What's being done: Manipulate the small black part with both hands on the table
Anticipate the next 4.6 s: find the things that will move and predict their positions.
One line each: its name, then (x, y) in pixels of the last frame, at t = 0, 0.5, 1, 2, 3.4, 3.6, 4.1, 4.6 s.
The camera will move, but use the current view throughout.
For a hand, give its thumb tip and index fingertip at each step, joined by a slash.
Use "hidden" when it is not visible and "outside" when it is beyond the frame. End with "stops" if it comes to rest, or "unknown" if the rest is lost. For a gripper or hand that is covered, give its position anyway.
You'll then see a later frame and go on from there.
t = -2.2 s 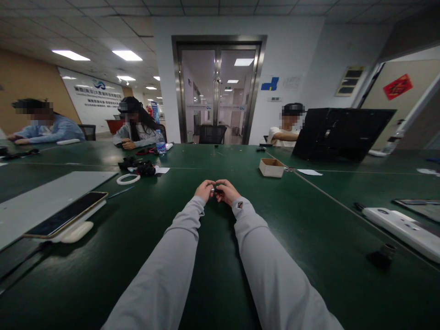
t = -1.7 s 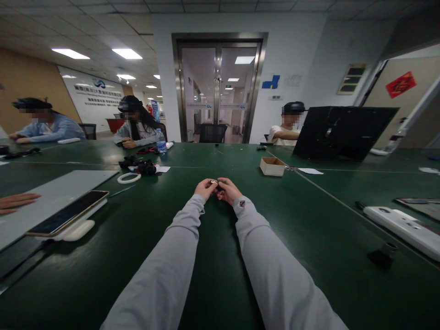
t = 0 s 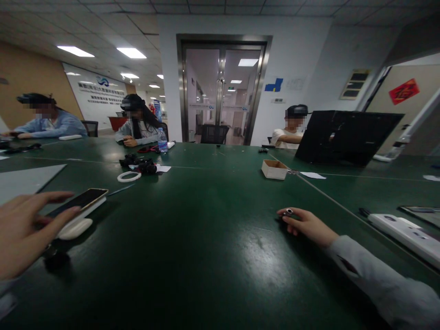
small black part with metal ring: (286, 216) (222, 188) (218, 189) (216, 187) stops
right hand: (282, 218)/(277, 214) (221, 191)/(218, 188) (214, 192)/(214, 189) (219, 188)/(218, 183) stops

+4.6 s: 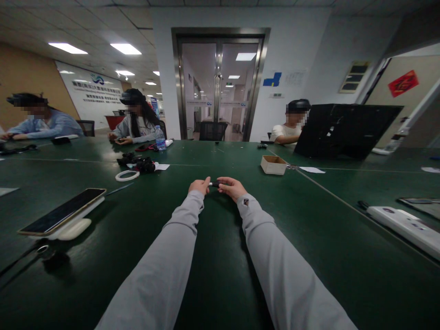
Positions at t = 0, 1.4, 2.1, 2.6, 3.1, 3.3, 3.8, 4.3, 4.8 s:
left hand: (210, 178)/(208, 191) (213, 180)/(212, 183) (213, 178)/(213, 184) (211, 175)/(211, 183) (206, 174)/(208, 183) (203, 174)/(207, 184) (202, 174)/(205, 185) (209, 176)/(208, 185) (214, 181)/(212, 179)
right hand: (218, 186)/(218, 179) (218, 182)/(219, 183) (219, 182)/(220, 180) (218, 181)/(218, 178) (215, 179)/(215, 175) (214, 179)/(212, 174) (213, 181)/(210, 174) (216, 181)/(216, 176) (219, 181)/(219, 177)

